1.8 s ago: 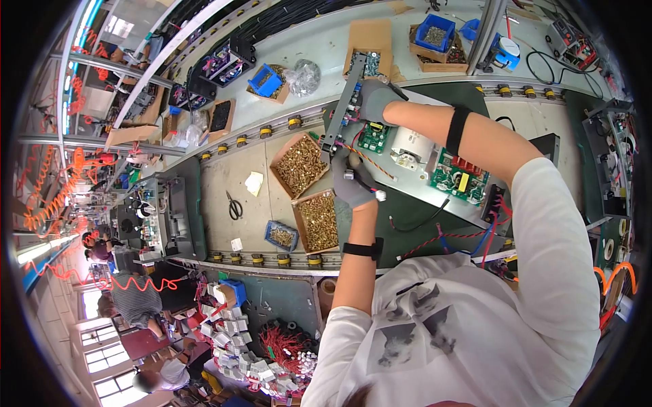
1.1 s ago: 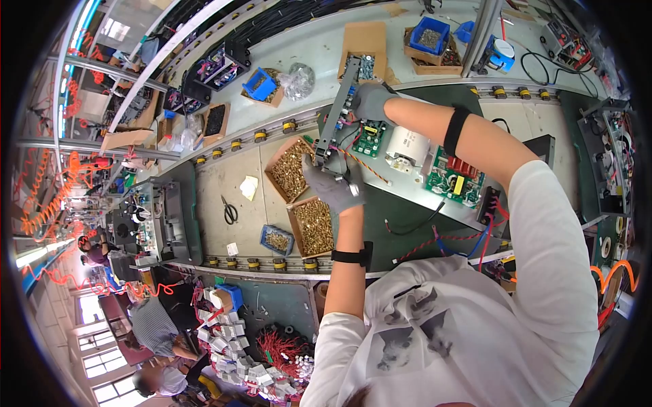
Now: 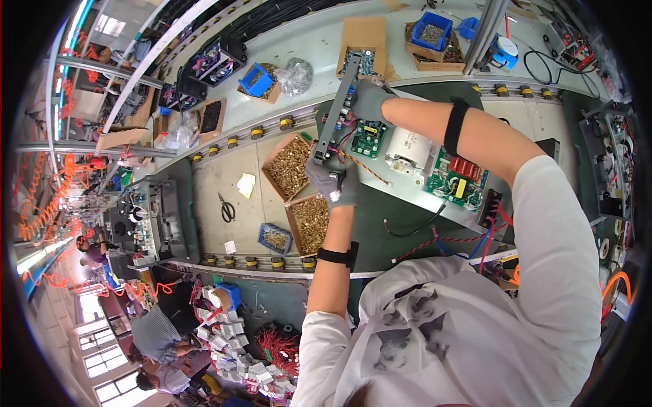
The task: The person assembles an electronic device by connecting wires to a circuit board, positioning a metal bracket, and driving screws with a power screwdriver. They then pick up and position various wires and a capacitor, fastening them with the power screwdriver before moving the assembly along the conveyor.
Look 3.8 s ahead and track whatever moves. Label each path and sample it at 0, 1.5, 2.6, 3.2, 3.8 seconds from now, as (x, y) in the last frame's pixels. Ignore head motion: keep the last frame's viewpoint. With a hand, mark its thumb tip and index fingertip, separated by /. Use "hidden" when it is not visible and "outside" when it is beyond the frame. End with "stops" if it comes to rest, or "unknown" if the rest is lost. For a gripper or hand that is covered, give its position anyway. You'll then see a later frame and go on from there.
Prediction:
orange and black twisted wire: (368, 169) (348, 177) hidden (364, 180) (364, 180)
left hand: (342, 157)/(315, 152) (352, 189)/(341, 180) (335, 171)/(307, 157) (361, 175)/(346, 156) (354, 166)/(346, 160)
right hand: (350, 120)/(360, 106) (362, 179)/(354, 166) (365, 115)/(371, 119) (365, 112)/(366, 106) (358, 120)/(358, 108)

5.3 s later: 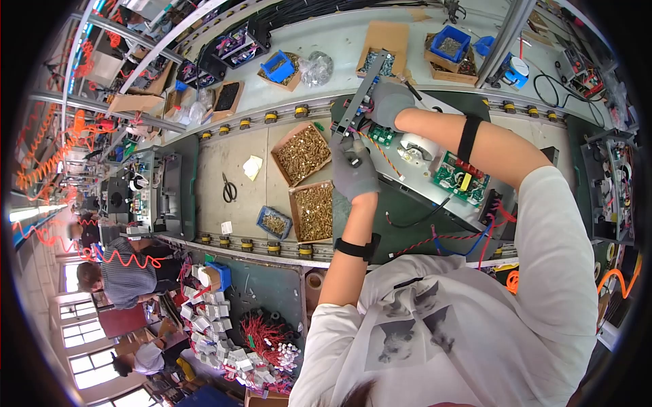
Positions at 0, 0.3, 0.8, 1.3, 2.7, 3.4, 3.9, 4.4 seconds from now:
orange and black twisted wire: (383, 155) (383, 155) (383, 155) (383, 155) (383, 155) (383, 155) (367, 147) (374, 118)
left hand: (362, 141)/(355, 146) (349, 128)/(332, 123) (347, 125)/(332, 121) (348, 126)/(335, 122) (353, 128)/(336, 128) (352, 128)/(336, 129) (382, 178)/(383, 166) (382, 164)/(378, 156)
right hand: (373, 111)/(379, 102) (372, 112)/(380, 102) (370, 111)/(379, 97) (370, 112)/(379, 102) (374, 108)/(383, 98) (370, 106)/(382, 94) (379, 153)/(388, 156) (391, 101)/(392, 92)

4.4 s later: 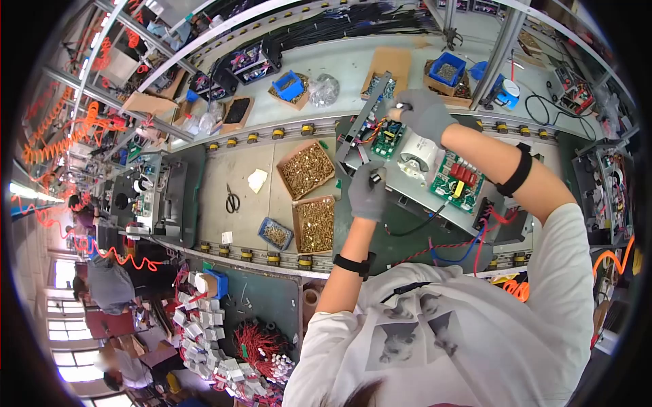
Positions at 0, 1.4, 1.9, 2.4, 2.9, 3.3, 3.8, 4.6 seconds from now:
orange and black twisted wire: (379, 127) (377, 146) hidden hidden hidden hidden hidden hidden
left hand: (384, 173)/(380, 165) (382, 157)/(386, 154) (361, 158)/(359, 147) (352, 148)/(341, 134) (352, 151)/(349, 130) (351, 150)/(351, 132) (352, 152)/(349, 131) (353, 151)/(351, 126)
right hand: (393, 115)/(394, 108) (389, 135)/(390, 134) (376, 136)/(378, 134) (375, 138)/(376, 136) (377, 134)/(378, 133) (380, 131)/(380, 131) (376, 137)/(377, 134) (372, 139)/(375, 137)

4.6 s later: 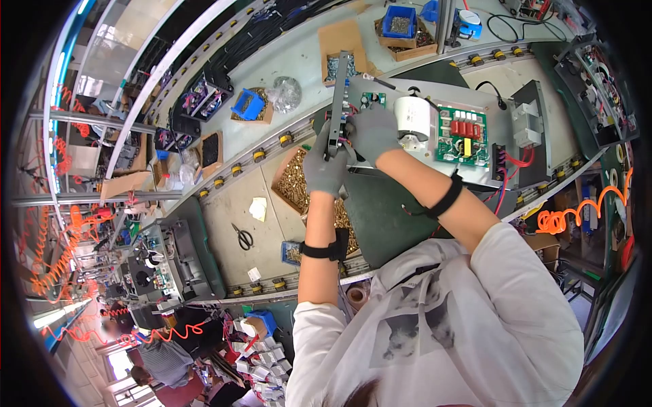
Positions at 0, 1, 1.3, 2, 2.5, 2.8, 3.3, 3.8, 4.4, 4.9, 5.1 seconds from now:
gray ribbon cable: hidden hidden hidden (391, 144) (362, 164) (359, 163) (362, 158) (359, 163) (357, 167) stops
left hand: (340, 151)/(327, 125) (347, 119)/(328, 76) (344, 115)/(336, 78) (374, 146)/(356, 136) (373, 182)/(366, 175) (384, 191)/(374, 184) (378, 181)/(373, 172) (356, 164)/(348, 146) (366, 180)/(364, 171) (392, 219)/(395, 215) (387, 249)/(390, 247)
right hand: (355, 128)/(356, 125) (357, 170)/(356, 145) (382, 186)/(377, 153) (392, 170)/(383, 153) (381, 172)/(376, 161) (378, 182)/(376, 174) (394, 171)/(395, 162) (367, 125)/(362, 122) (420, 197)/(409, 186) (417, 221)/(414, 214) (425, 219)/(420, 214)

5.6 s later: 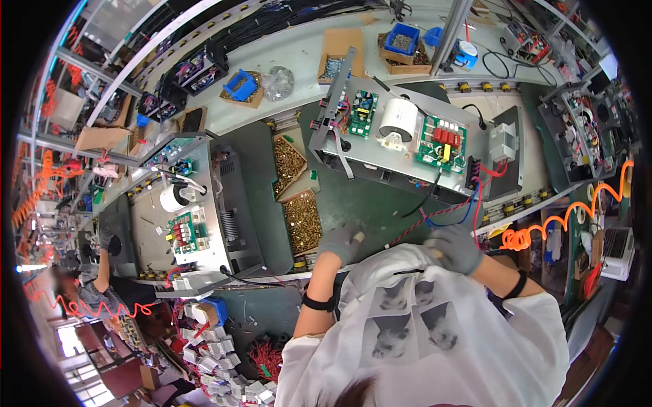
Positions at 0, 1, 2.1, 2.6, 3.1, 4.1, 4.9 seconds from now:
red and gray power screwdriver: hidden hidden (456, 273) hidden hidden (397, 245) (440, 272)
left hand: (360, 237)/(355, 224) (315, 226)/(311, 218) (298, 176)/(296, 167) (300, 165)/(299, 162) (304, 170)/(303, 168) (347, 225)/(351, 229) (436, 271)/(428, 269)
right hand: (437, 253)/(433, 243) (465, 235)/(469, 227) (468, 279)/(478, 266) (443, 247)/(451, 231) (436, 249)/(445, 230) (414, 271)/(426, 252) (449, 294)/(435, 269)

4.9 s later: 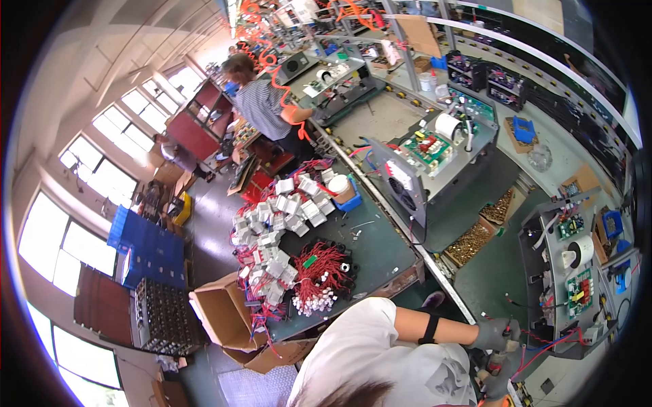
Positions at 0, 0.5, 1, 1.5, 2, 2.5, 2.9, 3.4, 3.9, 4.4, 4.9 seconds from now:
red and gray power screwdriver: (496, 358) (503, 360) (504, 357) (497, 350) (491, 346) (501, 348) (497, 350) (480, 374) (478, 399) (489, 378) (503, 358)
long red wire with ring terminal: (540, 351) (540, 351) (540, 351) (540, 351) (540, 351) (540, 351) (540, 351) (540, 351) (540, 354) (566, 320) (554, 313)
small brass screw: hidden hidden hidden (521, 310) (517, 311) (531, 310) (526, 318) (513, 349) (518, 382) (526, 351) (539, 328)
left hand: (513, 344)/(508, 340) (505, 284)/(511, 285) (534, 299)/(531, 308) (528, 301)/(527, 306) (526, 305)/(524, 309) (530, 268)/(528, 299) (521, 287)/(528, 294) (531, 312)/(541, 299) (506, 372)/(517, 371) (543, 309)/(545, 314) (539, 299)/(542, 298)
right hand: (479, 378)/(496, 354) (485, 372)/(502, 355) (481, 368)/(494, 364) (479, 355)/(491, 355) (471, 352)/(479, 354) (480, 350)/(487, 351) (475, 355)/(484, 354) (459, 372)/(464, 377) (459, 393)/(465, 396) (469, 377)/(475, 381) (482, 355)/(490, 359)

